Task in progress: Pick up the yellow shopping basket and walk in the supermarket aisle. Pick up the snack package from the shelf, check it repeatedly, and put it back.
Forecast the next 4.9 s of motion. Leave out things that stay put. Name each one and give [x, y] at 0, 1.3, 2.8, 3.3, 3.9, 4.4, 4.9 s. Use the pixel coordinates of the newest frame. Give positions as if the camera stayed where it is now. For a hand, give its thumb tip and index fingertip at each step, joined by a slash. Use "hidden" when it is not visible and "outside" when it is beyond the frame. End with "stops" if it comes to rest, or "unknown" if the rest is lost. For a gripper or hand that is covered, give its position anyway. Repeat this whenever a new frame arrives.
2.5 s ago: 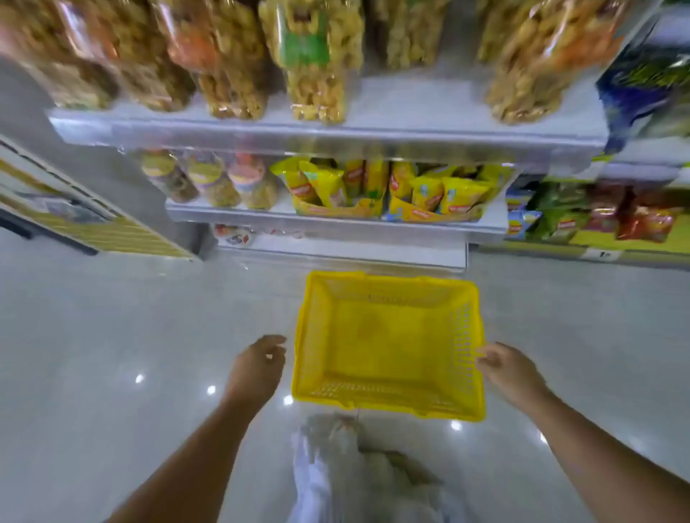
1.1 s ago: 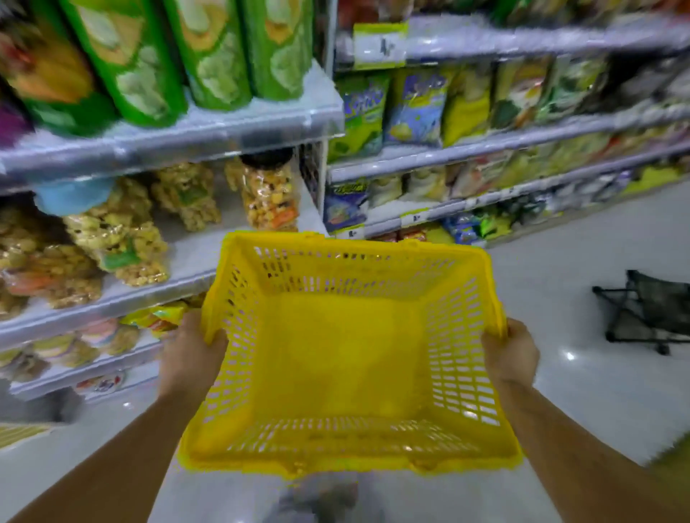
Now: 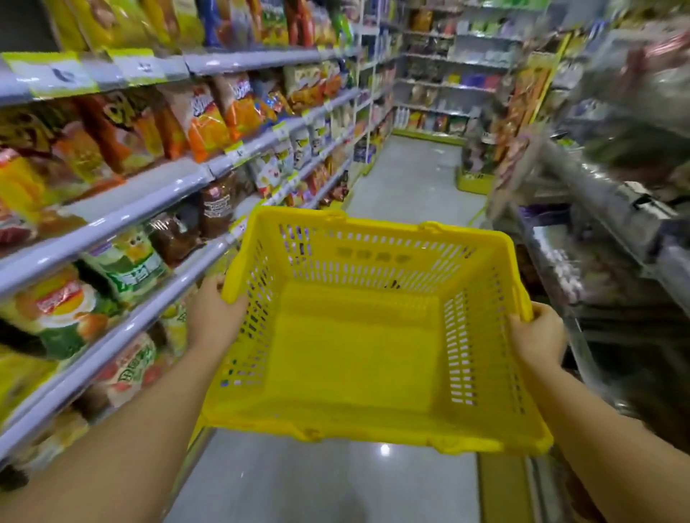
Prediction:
yellow shopping basket: [372, 334] [427, 175] [438, 202] [430, 247] [432, 257] [436, 244] [436, 244]
left hand: [244, 295]/[231, 285] [369, 161]/[364, 158] [404, 191]/[401, 188] [402, 235]/[399, 233] [407, 246]/[403, 243] [464, 225]/[468, 225] [510, 221]/[514, 220]
right hand: [513, 319]/[518, 309] [498, 184]/[502, 183] [478, 212]/[483, 213] [467, 258]/[469, 259] [468, 271]/[475, 269] [482, 232]/[487, 230] [524, 220]/[526, 218]

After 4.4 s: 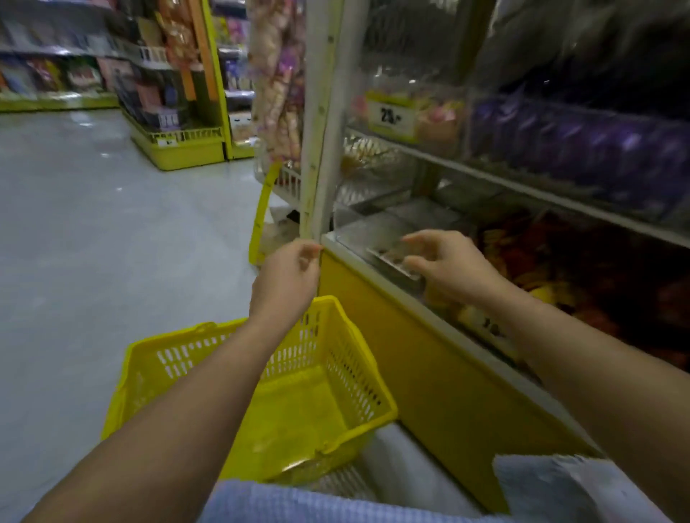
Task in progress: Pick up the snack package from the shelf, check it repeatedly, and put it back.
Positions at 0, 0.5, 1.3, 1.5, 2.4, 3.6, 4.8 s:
purple and white seaweed roll packet: hidden hidden outside outside outside [596, 352] [644, 319]
left hand: [314, 259]/[323, 250] [659, 158]/[685, 144] outside outside outside [587, 288]/[604, 293] [583, 364]/[590, 325]
right hand: [402, 256]/[399, 237] outside outside outside outside [650, 304]/[614, 299] [671, 313]/[609, 309]

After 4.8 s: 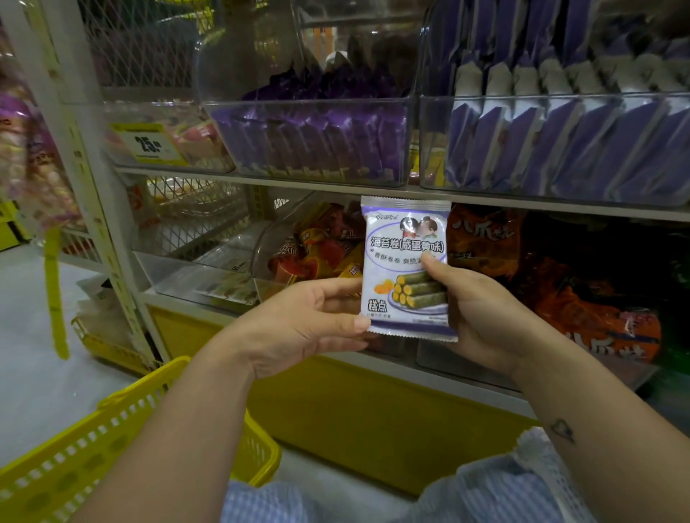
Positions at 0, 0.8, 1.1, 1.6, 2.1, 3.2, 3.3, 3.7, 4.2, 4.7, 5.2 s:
purple and white seaweed roll packet: [406, 269] [371, 276] [358, 268] [374, 289] [364, 279] [352, 258] [347, 260] [339, 258] [344, 236] [387, 80] outside
left hand: [370, 330]/[378, 290] [371, 287]/[368, 238] [360, 280]/[371, 239] [359, 285]/[359, 242] [354, 284]/[357, 249] [359, 273]/[312, 238] [369, 287]/[315, 237] [343, 282]/[324, 251] [331, 253]/[335, 238] [377, 159]/[339, 51] outside
right hand: [417, 257]/[383, 270] [391, 262]/[356, 279] [379, 272]/[365, 255] [384, 288]/[397, 244] [370, 296]/[384, 221] [390, 269]/[394, 271] [386, 273]/[388, 275] [385, 280]/[391, 285] [407, 268]/[411, 271] [429, 164]/[458, 69] [448, 45]/[449, 66]

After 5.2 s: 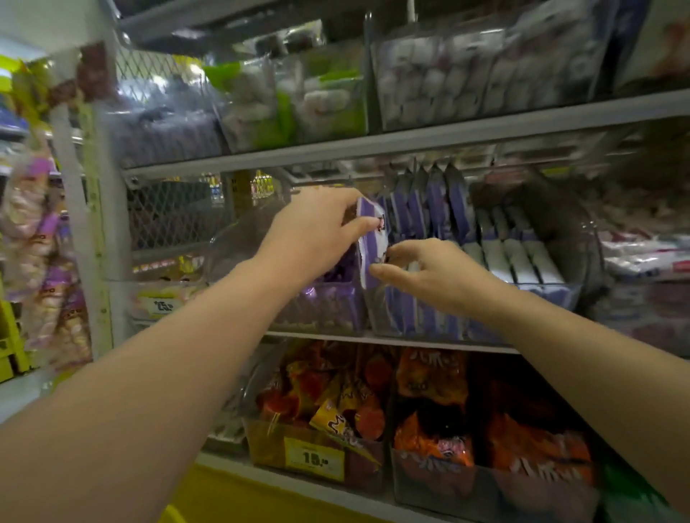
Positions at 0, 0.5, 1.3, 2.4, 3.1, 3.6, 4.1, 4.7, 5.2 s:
purple and white seaweed roll packet: [372, 239] [380, 256] [381, 279] [378, 295] stops
purple and white seaweed roll packet: [397, 307] [397, 307] [397, 307] [412, 231] [336, 320] [332, 412] [333, 426] [328, 437] [320, 430]
left hand: [378, 214]/[361, 222] [387, 232]/[375, 225] [383, 271]/[376, 278] [383, 268]/[384, 272] [331, 278]/[329, 272] [335, 378]/[334, 363] [316, 384]/[331, 384] [301, 376]/[322, 382] [284, 379]/[311, 382]
right hand: [365, 264]/[376, 261] [396, 301]/[388, 276] [393, 295]/[387, 277] [418, 185]/[420, 191] [350, 362]/[377, 332] [351, 366]/[336, 369] [352, 377]/[332, 381] [358, 375]/[332, 387] [332, 423]/[314, 440]

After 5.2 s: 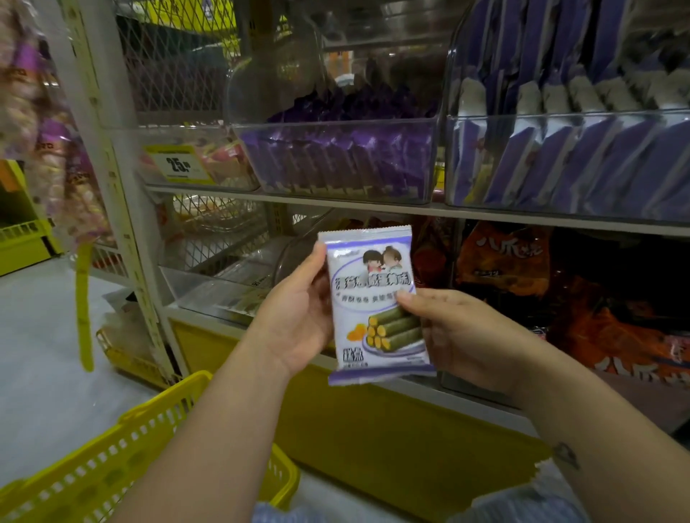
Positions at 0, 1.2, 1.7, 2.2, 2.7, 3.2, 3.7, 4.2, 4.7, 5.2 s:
purple and white seaweed roll packet: [375, 306] [369, 270] [366, 293] [355, 281] [370, 286] [376, 275] [374, 266] [373, 257] [371, 243] [426, 86]
left hand: [331, 247]/[361, 256] [366, 294]/[374, 236] [352, 279]/[343, 236] [331, 272]/[317, 246] [328, 255]/[303, 218] [394, 291]/[383, 274] [382, 282]/[380, 285] [334, 255]/[330, 260] [317, 244]/[311, 235] [461, 142]/[388, 49]
right hand: [393, 298]/[369, 316] [383, 308]/[367, 283] [388, 327]/[398, 294] [411, 301]/[414, 259] [430, 268]/[425, 270] [425, 259]/[424, 271] [407, 263]/[394, 248] [414, 280]/[396, 243] [416, 271]/[397, 232] [493, 121]/[492, 76]

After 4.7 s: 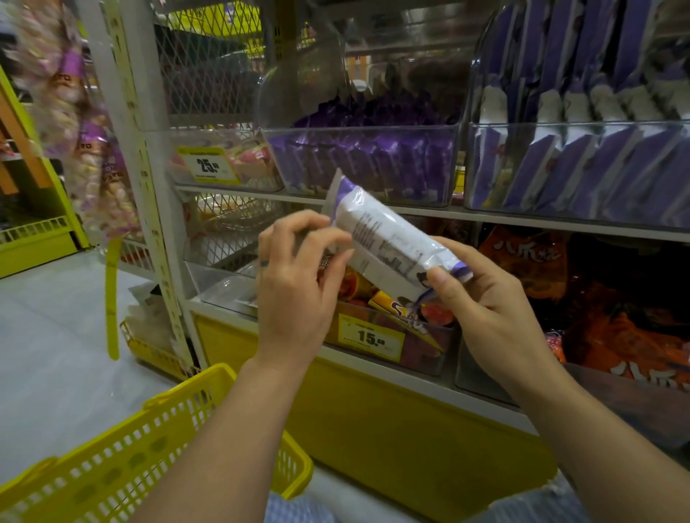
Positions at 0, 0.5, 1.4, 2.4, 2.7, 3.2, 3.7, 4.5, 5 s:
purple and white seaweed roll packet: [392, 243] [471, 74] [550, 45] [527, 112] [522, 143] [523, 156] stops
purple and white seaweed roll packet: [539, 151] [539, 151] [539, 151] [539, 151] [539, 151] [624, 4] outside [424, 274] [419, 306]
left hand: [342, 242]/[335, 234] [485, 150]/[418, 63] [562, 23]/[554, 24] [543, 73]/[517, 66] [517, 117]/[523, 93] [539, 106]/[500, 142] outside/[478, 19] [430, 243]/[419, 229] [395, 267]/[410, 261]
right hand: [437, 269]/[420, 233] [515, 130]/[516, 88] [543, 122]/[515, 131] [527, 149]/[505, 150] [536, 100]/[539, 99] outside [561, 29]/[617, 19] [446, 229]/[425, 228] [441, 260]/[417, 257]

